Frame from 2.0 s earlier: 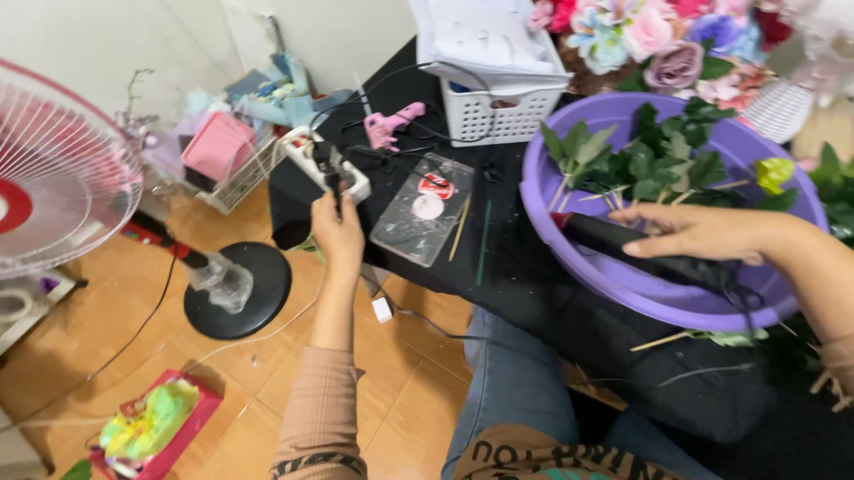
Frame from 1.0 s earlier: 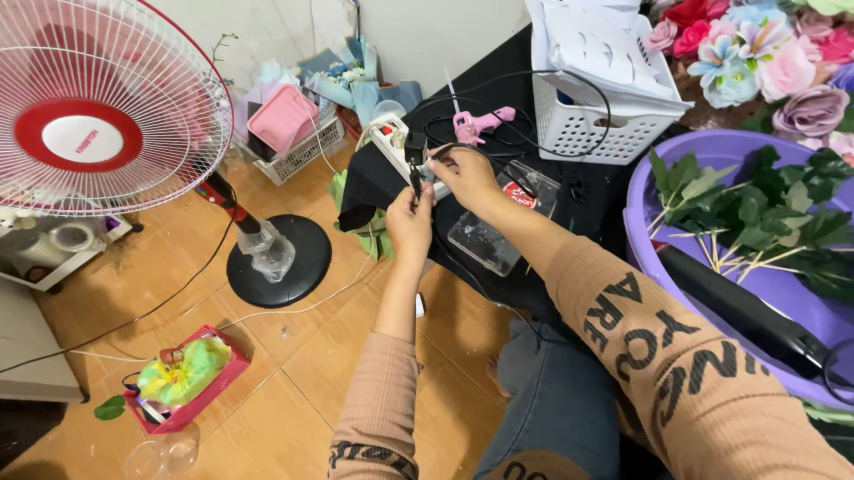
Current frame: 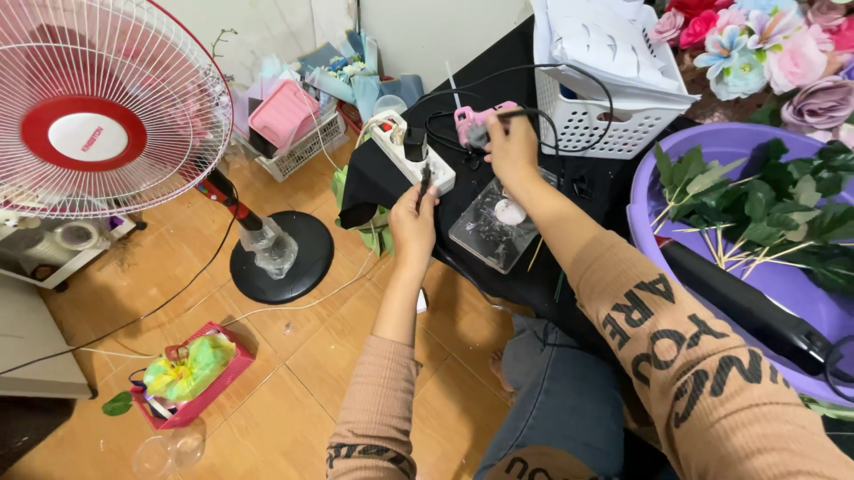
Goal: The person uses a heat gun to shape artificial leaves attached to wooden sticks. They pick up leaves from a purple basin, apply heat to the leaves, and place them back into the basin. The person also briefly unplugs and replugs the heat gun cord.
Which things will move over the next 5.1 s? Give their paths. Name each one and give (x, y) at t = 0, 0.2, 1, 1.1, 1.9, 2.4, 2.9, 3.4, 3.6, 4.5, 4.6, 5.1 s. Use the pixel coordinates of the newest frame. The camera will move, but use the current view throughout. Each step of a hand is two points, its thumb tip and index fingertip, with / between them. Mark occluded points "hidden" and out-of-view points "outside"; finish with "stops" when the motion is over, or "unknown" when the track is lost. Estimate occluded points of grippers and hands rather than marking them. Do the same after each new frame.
black heat gun with red nozzle: (742, 303) (742, 303) (742, 303) (742, 303) (742, 303) (740, 309) (694, 292) outside outside outside outside outside
gray power plug with cord: (478, 135) (484, 148) (462, 178) stops
light green leaf sprig on stick: (830, 413) (830, 413) (830, 413) (830, 413) (830, 413) (830, 413) (830, 413) (830, 413) (830, 413) (830, 413) (838, 425) (806, 409)
left hand: (432, 189)/(432, 184) (418, 185)/(409, 169) (424, 157)/(419, 147) (427, 155)/(417, 143) (434, 160)/(425, 144) (439, 156)/(429, 153) (588, 288)/(589, 292) outside outside (790, 460)/(774, 432) (774, 428)/(774, 400) (774, 451)/(771, 429)
right hand: (489, 116)/(492, 119) (492, 145)/(511, 136) outside/(738, 399) outside/(808, 444) outside outside/(851, 324) (744, 334)/(743, 284) outside outside outside outside outside

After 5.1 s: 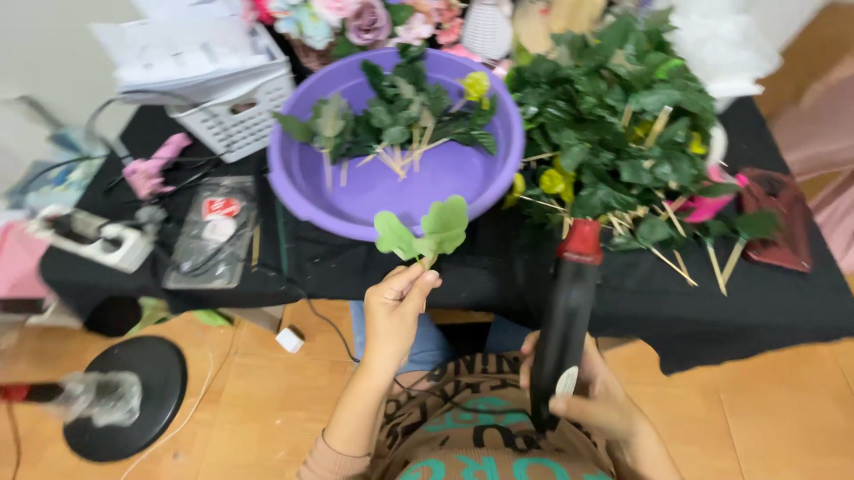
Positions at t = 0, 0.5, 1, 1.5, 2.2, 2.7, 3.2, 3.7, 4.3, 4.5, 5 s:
black heat gun with red nozzle: (564, 324) (493, 305) (481, 307) (493, 302) (487, 306) (471, 328) (457, 330) (467, 325) (468, 318) stops
light green leaf sprig on stick: (423, 236) (349, 233) (333, 244) (334, 245) (333, 244) (336, 244) (352, 251) stops
left hand: (433, 275)/(433, 261) (366, 272)/(365, 254) (342, 273)/(356, 265) (346, 276)/(351, 273) (347, 275)/(350, 270) (349, 278)/(346, 286) (359, 284)/(354, 287) (352, 286)/(352, 290) (346, 286)/(355, 278) stops
right hand: (553, 403)/(536, 344) (492, 366)/(475, 313) (487, 371)/(460, 315) (487, 364)/(486, 323) (492, 391)/(465, 349) (498, 411)/(482, 333) (491, 412)/(473, 335) (495, 395)/(476, 327) (504, 387)/(483, 319) (501, 386)/(483, 317) (508, 386)/(486, 316)

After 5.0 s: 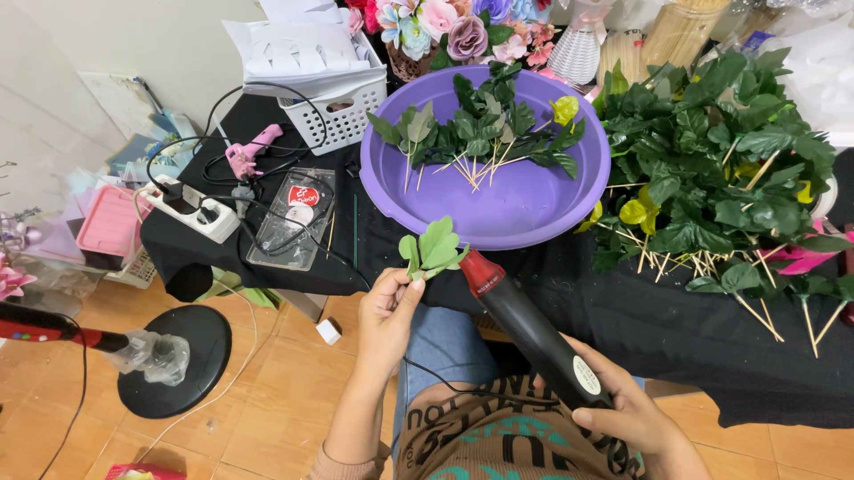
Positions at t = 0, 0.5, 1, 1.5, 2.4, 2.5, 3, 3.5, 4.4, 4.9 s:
light green leaf sprig on stick: (432, 252) (432, 253) (433, 253) (428, 247) (431, 255) (428, 257) (431, 283) (403, 252) (417, 260) (421, 261)
left hand: (420, 280)/(428, 277) (419, 281)/(427, 275) (418, 282)/(426, 276) (425, 278)/(421, 287) (421, 285)/(424, 282) (409, 287)/(412, 279) (394, 288)/(411, 288) (414, 287)/(412, 283) (419, 288)/(423, 291) (421, 291)/(419, 305)

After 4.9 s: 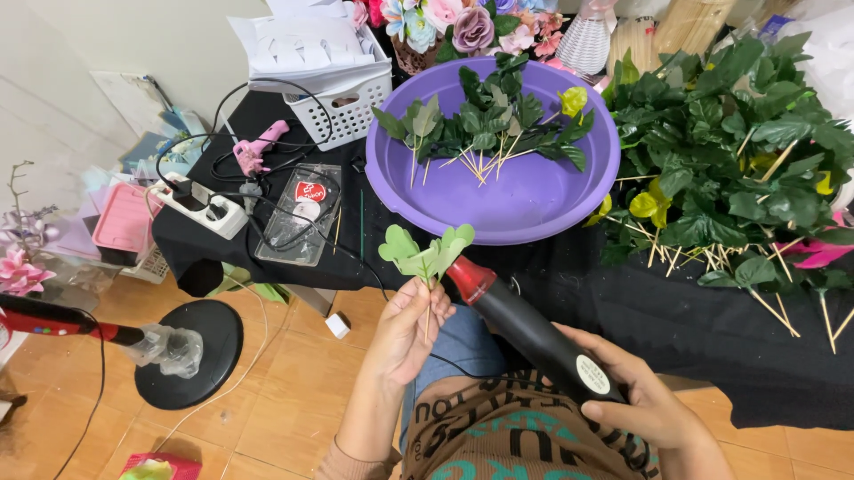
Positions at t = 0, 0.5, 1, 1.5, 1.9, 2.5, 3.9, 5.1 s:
black heat gun with red nozzle: (532, 332) (532, 342) (538, 335) (540, 329) (560, 312) (571, 333) (574, 330) (611, 293)
light green leaf sprig on stick: (427, 256) (431, 258) (433, 257) (445, 259) (449, 260) (452, 258) (456, 254) (461, 62)
left hand: (427, 286)/(425, 300) (430, 289)/(428, 300) (433, 289)/(428, 299) (445, 291)/(442, 301) (452, 293)/(451, 297) (425, 284)/(430, 275) (435, 283)/(441, 277) (467, 99)/(465, 100)
right hand: (583, 403)/(555, 324) (583, 410)/(556, 335) (599, 419)/(563, 323) (591, 406)/(565, 324) (604, 390)/(582, 308) (620, 410)/(594, 327) (631, 410)/(597, 322) (665, 357)/(627, 288)

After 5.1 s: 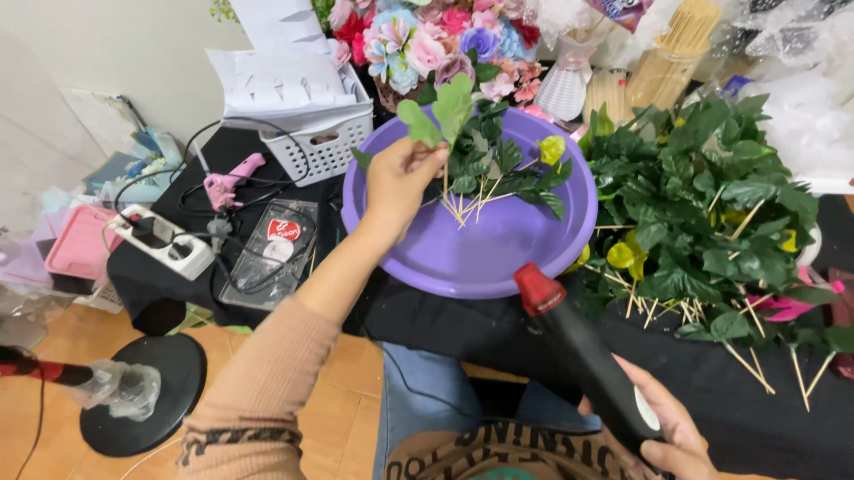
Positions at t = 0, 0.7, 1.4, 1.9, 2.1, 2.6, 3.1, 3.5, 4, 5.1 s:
black heat gun with red nozzle: (590, 363) (596, 338) (642, 364) (710, 404) (715, 400) (708, 397) (677, 398) (575, 420) stops
light green leaf sprig on stick: (439, 117) (491, 150) (474, 157) stops
yellow-green leaf on stick: (580, 257) (580, 257) (580, 257) (580, 257) (580, 257) (623, 255) (524, 308) (485, 320) (480, 343) (487, 350)
left hand: (445, 154)/(442, 155) (493, 173)/(485, 183) (557, 251)/(555, 256) (648, 305)/(621, 271) (656, 292)/(616, 265) (660, 328)/(639, 281) (515, 332)/(510, 326) (463, 328)/(480, 324) (465, 343)/(473, 349) (456, 352)/(484, 339)
right hand: (646, 441)/(605, 355) (655, 395)/(606, 337) (664, 455)/(665, 379) outside/(713, 416) outside/(722, 413) (705, 478)/(712, 408) outside/(694, 408) outside/(607, 419) outside/(600, 409) outside/(602, 412)

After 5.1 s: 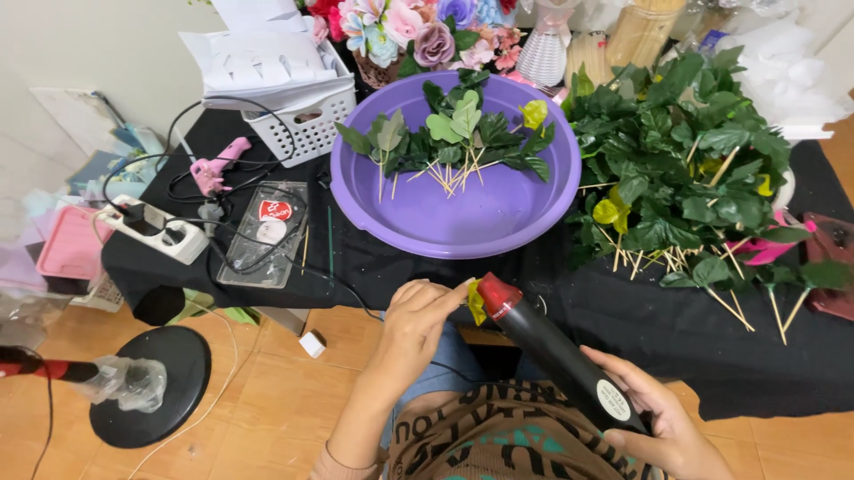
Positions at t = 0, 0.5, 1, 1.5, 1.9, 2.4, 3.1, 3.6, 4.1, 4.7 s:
black heat gun with red nozzle: (558, 356) (571, 342) (553, 352) (550, 353) (552, 349) (550, 351) (555, 353) (551, 346) (570, 351) (563, 365)
left hand: (443, 301)/(469, 285) (454, 300)/(460, 267) (454, 305)/(459, 271) (461, 312)/(468, 281) (460, 313)/(473, 291) (451, 314)/(474, 305) (425, 315)/(463, 299) (459, 320)/(475, 299) (450, 330)/(451, 304) (435, 312)/(460, 297)
right hand: (601, 433)/(586, 351) (618, 420)/(594, 335) (609, 424)/(579, 346) (594, 424)/(582, 349) (589, 425)/(579, 347) (592, 424)/(583, 347) (598, 425)/(587, 350) (593, 413)/(581, 341) (618, 418)/(601, 347) (611, 425)/(581, 355)

